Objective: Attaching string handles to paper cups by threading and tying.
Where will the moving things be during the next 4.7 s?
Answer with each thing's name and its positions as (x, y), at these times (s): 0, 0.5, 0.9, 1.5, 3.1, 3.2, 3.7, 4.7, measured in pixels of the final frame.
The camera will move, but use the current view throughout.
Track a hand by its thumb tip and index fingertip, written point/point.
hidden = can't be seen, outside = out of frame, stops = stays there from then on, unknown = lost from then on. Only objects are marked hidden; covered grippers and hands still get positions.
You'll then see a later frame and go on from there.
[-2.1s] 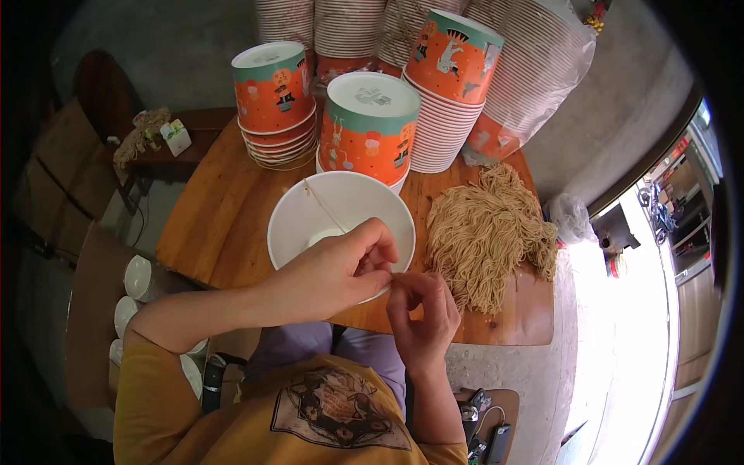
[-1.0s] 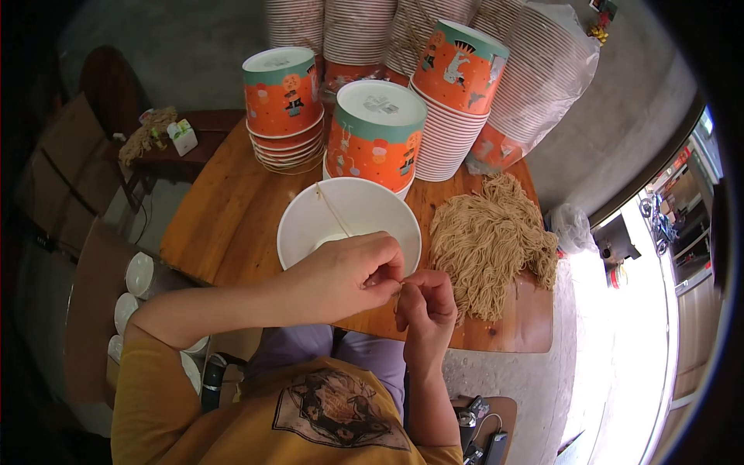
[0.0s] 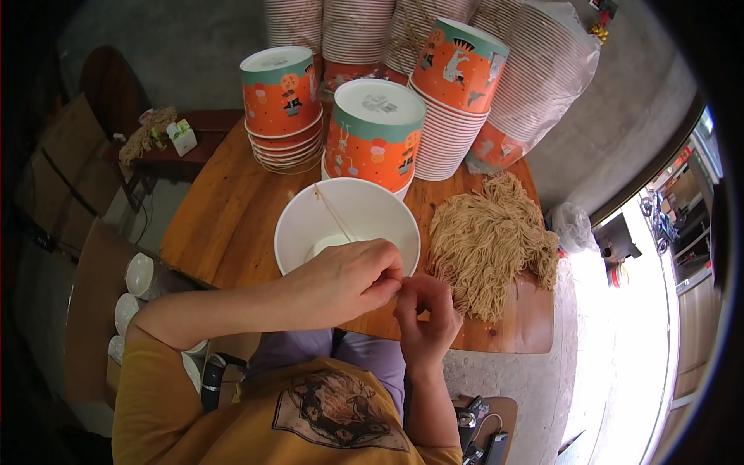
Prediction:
tan string handle: (350, 238) (351, 238) (353, 238) (355, 239) (367, 240) (366, 239) (387, 275) (364, 235)
left hand: (394, 288)/(386, 274) (393, 290)/(388, 276) (393, 288)/(386, 276) (396, 294)/(398, 277) (370, 290)/(345, 292) (376, 289)/(353, 295) (380, 263)/(377, 271) (399, 286)/(393, 283)
right hand: (403, 288)/(411, 278) (415, 283)/(412, 281) (405, 288)/(410, 278) (419, 286)/(414, 278) (402, 297)/(390, 276) (402, 296)/(390, 275) (396, 309)/(407, 298) (383, 309)/(389, 303)

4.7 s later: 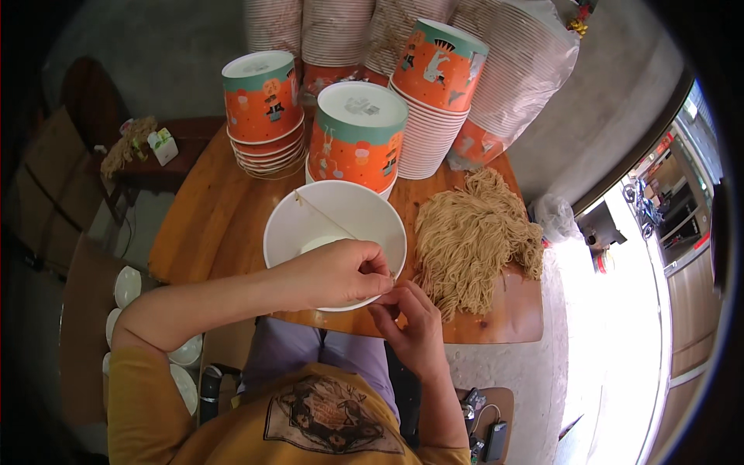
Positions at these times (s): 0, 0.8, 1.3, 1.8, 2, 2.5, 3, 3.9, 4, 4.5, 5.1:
orange and teal paper cup: (335, 238) (340, 248) (333, 249) (347, 234) stops
tan string handle: (352, 237) (392, 279) (370, 286) (381, 281) (392, 263) (391, 264) (370, 233) (364, 231) (362, 230) (393, 258) (371, 233)
left hand: (389, 286)/(384, 282) (375, 276)/(384, 273) (369, 267)/(375, 266) (380, 253)/(381, 255) (390, 256)/(390, 250) (393, 266)/(390, 256) (395, 280)/(392, 282) (401, 274)/(399, 279) (400, 273)/(400, 276) (389, 277)/(396, 272) (390, 281)/(402, 265)
right hand: (374, 309)/(381, 303) (396, 303)/(401, 296) (382, 305)/(385, 297) (399, 282)/(405, 275) (403, 272)/(409, 262) (408, 266)/(413, 264) (400, 261)/(402, 251) (391, 291)/(401, 288) (391, 294)/(399, 288) (401, 290)/(407, 280) (399, 286)/(407, 283)

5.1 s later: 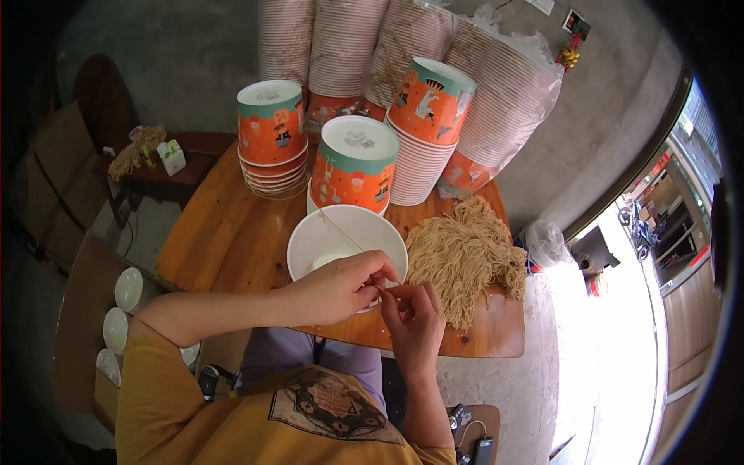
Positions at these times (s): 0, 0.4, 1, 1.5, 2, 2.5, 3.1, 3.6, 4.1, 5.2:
tan string handle: (363, 250) (357, 247) (360, 250) (354, 247) (375, 264) (354, 246) (362, 250) (364, 249) (357, 249) (367, 254)
left hand: (377, 292)/(388, 279) (377, 290)/(390, 276) (371, 292)/(374, 283) (371, 286)/(370, 282) (376, 290)/(384, 261) (380, 289)/(390, 250) (383, 295)/(395, 261) (381, 292)/(379, 284) (382, 293)/(379, 288) (338, 307)/(342, 297)
right hand: (385, 297)/(392, 295) (385, 296)/(393, 294) (383, 300)/(390, 297) (382, 299)/(387, 294) (385, 293)/(392, 292) (392, 293)/(401, 283) (391, 293)/(397, 290) (400, 291)/(404, 287) (391, 298)/(401, 279) (394, 316)/(399, 307)

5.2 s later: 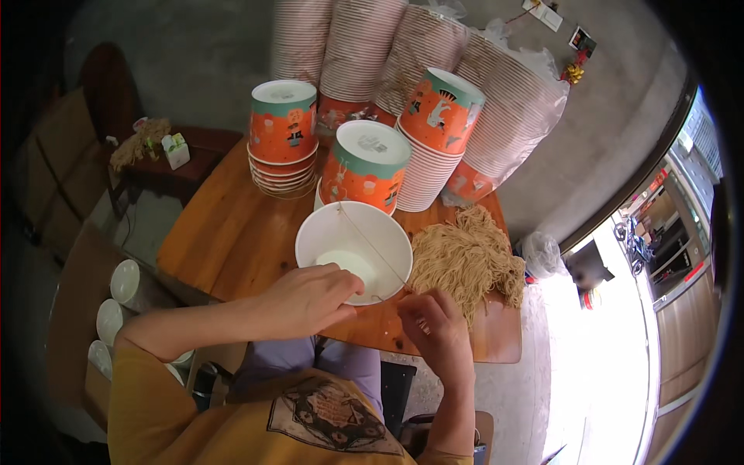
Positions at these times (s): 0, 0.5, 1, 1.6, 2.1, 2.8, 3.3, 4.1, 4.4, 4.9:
orange and teal paper cup: (353, 252) (353, 254) (351, 256) (354, 254) (230, 199) (293, 106) (283, 120) stops
orange and teal paper cup: (365, 166) (365, 166) (365, 166) (365, 166) (365, 166) (365, 166) (362, 170) (355, 139) (411, 129) (337, 236)
tan string handle: (378, 255) (356, 259) (362, 268) (368, 268) hidden hidden hidden hidden hidden hidden
left hand: (348, 306)/(352, 296) (337, 285)/(338, 277) (333, 283)/(328, 283) (329, 292)/(333, 288) (157, 146)/(170, 117) (301, 120)/(285, 71) (329, 222)/(304, 162) (343, 214)/(305, 172) (337, 217)/(313, 166) (329, 277)/(350, 265)
right hand: (401, 317)/(406, 308) (364, 277)/(367, 270) (385, 260)/(385, 256) (393, 264)/(395, 259) (289, 213)/(296, 223) (313, 138)/(305, 145) (382, 179)/(391, 160) (368, 143)/(380, 129) (456, 177)/(475, 169) (456, 273)/(455, 267)

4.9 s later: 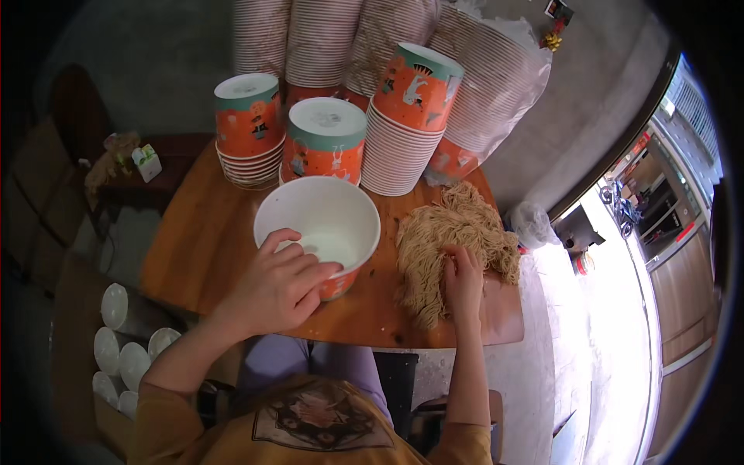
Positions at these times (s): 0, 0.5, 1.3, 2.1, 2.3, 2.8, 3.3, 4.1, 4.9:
orange and teal paper cup: (317, 235) (314, 223) (315, 225) (313, 223) (304, 226) (296, 226) (300, 227) (317, 227) (317, 227)
tan string handle: hidden hidden (395, 323) (367, 281) (351, 275) (334, 257) (339, 259) (345, 280) (349, 296)
left hand: (314, 282)/(335, 267) (311, 271)/(327, 257) (328, 357)/(333, 345) (334, 265)/(335, 252) (316, 269)/(319, 257) (308, 268)/(315, 249) (319, 270)/(330, 242) (338, 288)/(329, 278) (338, 303)/(336, 297)
right hand: (450, 258)/(448, 251) (434, 249)/(436, 247) (353, 354)/(354, 343) (366, 284)/(373, 282) (351, 278)/(359, 273) (341, 264)/(345, 266) (344, 265)/(351, 267) (355, 279)/(343, 281) (348, 303)/(354, 304)

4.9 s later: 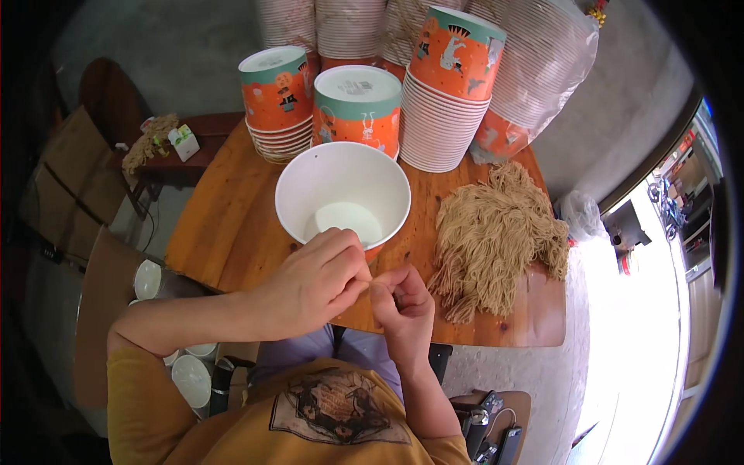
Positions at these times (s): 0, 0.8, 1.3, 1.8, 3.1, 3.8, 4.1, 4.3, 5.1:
orange and teal paper cup: (343, 201) (338, 200) (337, 201) (320, 207) (271, 201) (318, 206) stops
tan string handle: (372, 280) (376, 246) (378, 244) (366, 223) (319, 205) (377, 216) (383, 227) (365, 234) (377, 234)
left hand: (358, 287)/(355, 280) (350, 257)/(372, 230) (366, 238)/(368, 241) (349, 215)/(352, 199) (315, 206)/(322, 208) (373, 227)/(373, 234) (378, 221)/(383, 229) (378, 221)/(384, 228) (363, 240)/(373, 224)
right hand: (372, 287)/(378, 289) (378, 248)/(390, 250) (374, 247)/(386, 250) (391, 223)/(391, 218) (326, 229)/(320, 222) (390, 218)/(389, 209) (382, 234)/(390, 237) (364, 241)/(371, 246) (381, 225)/(382, 221)

